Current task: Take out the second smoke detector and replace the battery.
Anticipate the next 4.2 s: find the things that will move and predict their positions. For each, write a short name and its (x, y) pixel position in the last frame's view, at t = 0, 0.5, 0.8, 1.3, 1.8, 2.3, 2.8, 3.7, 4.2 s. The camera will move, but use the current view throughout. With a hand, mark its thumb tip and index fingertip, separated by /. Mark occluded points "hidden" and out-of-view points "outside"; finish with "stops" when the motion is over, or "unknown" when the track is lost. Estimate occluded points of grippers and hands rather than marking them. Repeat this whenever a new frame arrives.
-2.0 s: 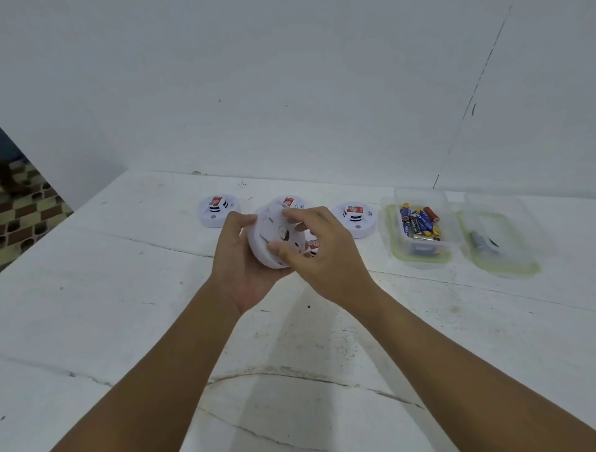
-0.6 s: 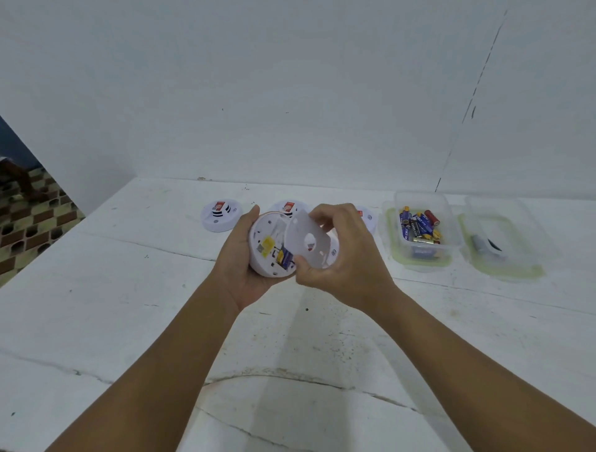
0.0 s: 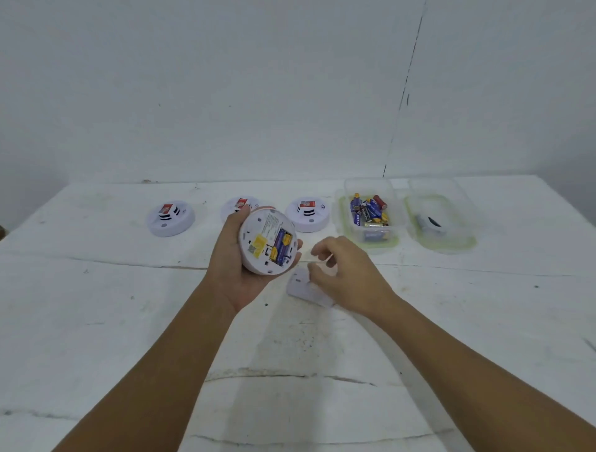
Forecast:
white round smoke detector: (268, 241) (281, 238) (281, 238) (285, 243) (283, 235) (279, 233) (280, 235) (300, 229) (379, 210)
blue and yellow AA battery: (284, 250) (299, 244) (298, 244) (303, 246) (329, 217) (319, 242) (316, 250) (341, 244) (456, 212)
blue and yellow AA battery: (277, 246) (292, 241) (292, 241) (294, 246) (291, 238) (288, 237) (291, 238) (316, 232) (437, 201)
left hand: (248, 210)/(276, 213) (266, 206)/(291, 210) (267, 206)/(291, 208) (272, 213)/(294, 216) (266, 204)/(289, 209) (262, 202)/(288, 205) (264, 203)/(291, 210) (285, 199)/(313, 208) (370, 177)/(393, 189)
right hand: (309, 266)/(313, 255) (300, 244)/(304, 233) (299, 242)/(303, 229) (302, 247)/(309, 237) (328, 219)/(322, 209) (292, 243)/(295, 221) (294, 250)/(294, 231) (326, 241)/(316, 229) (446, 210)/(437, 203)

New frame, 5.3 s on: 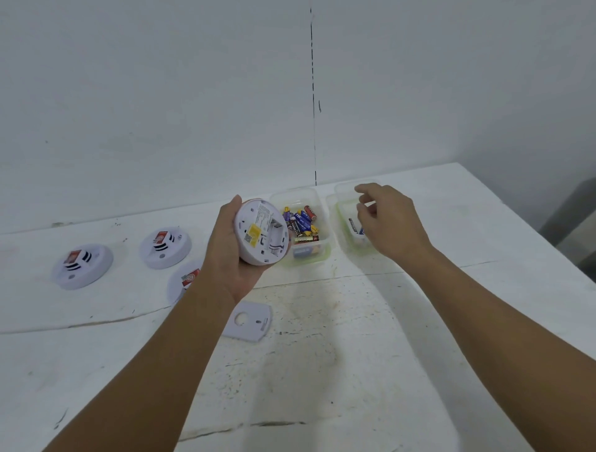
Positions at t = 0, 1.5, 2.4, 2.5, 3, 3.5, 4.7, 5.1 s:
white round smoke detector: (262, 232) (242, 238) (194, 285) (191, 287) (195, 307) (198, 294) (202, 278) (202, 276)
blue and yellow AA battery: hidden (286, 231) (219, 276) (214, 279) (211, 308) (217, 295) (221, 280) (221, 279)
left hand: (242, 200)/(265, 205) (222, 208)/(245, 215) (165, 255)/(197, 255) (163, 259)/(196, 257) (169, 277)/(200, 272) (167, 266)/(199, 262) (171, 246)/(205, 242) (175, 245)/(205, 241)
right hand: (364, 204)/(358, 188) (290, 237)/(284, 225) (211, 282)/(215, 266) (206, 285)/(219, 263) (212, 304)/(213, 280) (221, 293)/(220, 272) (230, 270)/(226, 257) (228, 269)/(223, 258)

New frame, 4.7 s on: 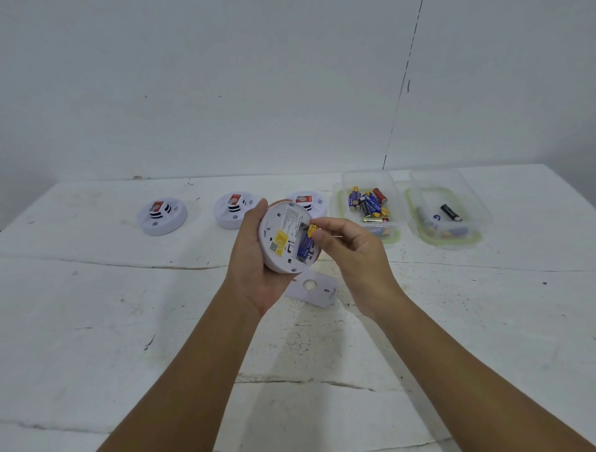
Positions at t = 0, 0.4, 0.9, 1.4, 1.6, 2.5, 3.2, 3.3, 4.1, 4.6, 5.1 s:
white round smoke detector: (288, 238) (287, 237) (292, 233) (309, 221) (320, 207) (320, 208) (310, 225) (304, 229) (283, 250) stops
blue and yellow AA battery: (306, 242) (305, 241) (308, 239) (320, 230) (329, 215) (329, 217) (322, 230) (317, 243) (306, 256) (298, 265) (300, 262)
blue and yellow AA battery: hidden hidden hidden hidden hidden (353, 199) (333, 185) (318, 212) (302, 252) stops
left hand: (266, 202)/(293, 205) (267, 202)/(292, 204) (275, 198)/(300, 203) (292, 187)/(318, 196) (305, 171)/(326, 183) (310, 173)/(325, 185) (290, 190)/(316, 195) (284, 196)/(315, 199) (261, 218)/(296, 216) stops
right hand: (316, 234)/(314, 221) (313, 233)/(309, 222) (312, 243)/(312, 221) (333, 221)/(325, 215) (358, 197)/(352, 195) (359, 201)/(364, 200) (325, 190)/(335, 171) (309, 219)/(320, 195) (289, 270)/(301, 237) (301, 259)/(300, 236) (305, 251)/(308, 234)

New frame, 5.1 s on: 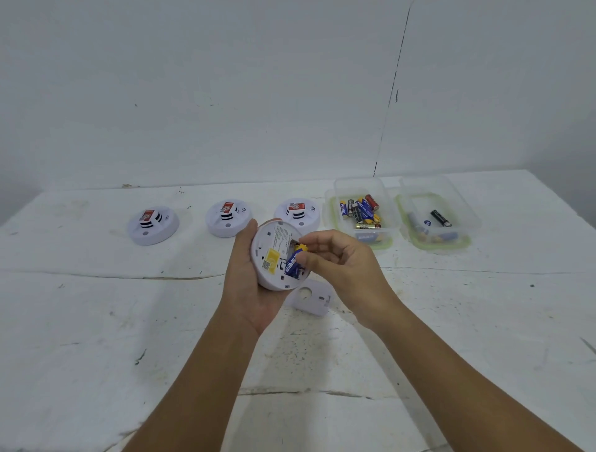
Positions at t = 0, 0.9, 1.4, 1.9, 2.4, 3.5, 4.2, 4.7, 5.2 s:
white round smoke detector: (279, 255) (279, 251) (271, 249) (269, 250) (268, 242) (272, 233) (271, 233) (269, 235) (276, 245)
blue and yellow AA battery: (295, 270) (295, 255) (291, 250) (290, 256) (290, 243) (294, 235) (292, 233) (289, 235) (293, 247)
blue and yellow AA battery: (295, 256) (298, 255) (285, 258) (280, 255) (282, 244) (285, 237) (283, 235) (280, 238) (285, 247)
left hand: (255, 222)/(287, 222) (253, 220)/(284, 221) (247, 215)/(278, 217) (245, 218)/(278, 219) (245, 209)/(275, 212) (251, 201)/(280, 204) (250, 202)/(281, 207) (249, 205)/(279, 209) (258, 209)/(283, 211)
right hand: (300, 259)/(302, 242) (307, 253)/(306, 241) (283, 275)/(288, 249) (275, 270)/(277, 244) (282, 262)/(288, 237) (287, 252)/(292, 230) (286, 246)/(288, 231) (284, 249)/(284, 233) (282, 256)/(306, 242)

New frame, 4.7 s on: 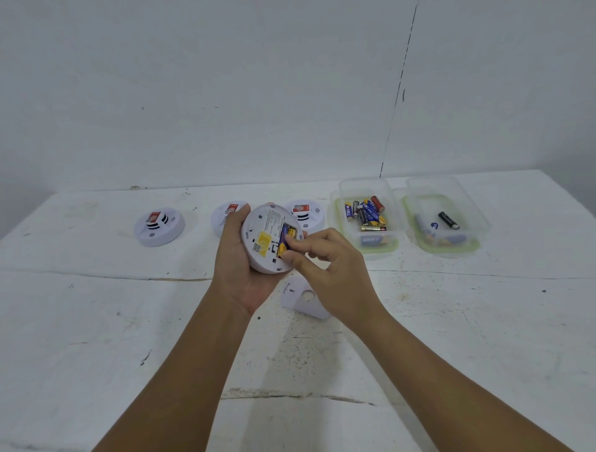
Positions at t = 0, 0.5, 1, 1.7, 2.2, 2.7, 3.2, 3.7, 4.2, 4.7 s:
white round smoke detector: (272, 239) (279, 248) (271, 246) (267, 248) (275, 253) (274, 250) (274, 247) (300, 254) (322, 276) (325, 280)
white plastic mounting plate: (305, 296) (305, 296) (303, 294) (294, 254) (282, 256) (280, 252) (281, 248) hidden hidden hidden
blue and yellow AA battery: (292, 239) (296, 250) (285, 254) (279, 268) hidden hidden hidden hidden hidden hidden
blue and yellow AA battery: (283, 241) (288, 250) (278, 251) (272, 265) hidden hidden hidden hidden hidden hidden
left hand: (252, 208)/(281, 212) (261, 212)/(286, 213) (254, 215)/(275, 217) (249, 214)/(277, 219) (257, 217)/(290, 224) (256, 213)/(290, 222) (262, 211)/(286, 219) (297, 225)/(298, 205) (302, 275)/(304, 260) (305, 282)/(306, 260)
right hand: (287, 253)/(287, 236) (284, 259)/(309, 245) (296, 306)/(305, 271) (288, 271)/(295, 229) (277, 270)/(277, 234) (276, 266)/(273, 237) (272, 261)/(288, 225) (311, 237)/(304, 227) (341, 259)/(330, 245) (331, 304)/(347, 238)

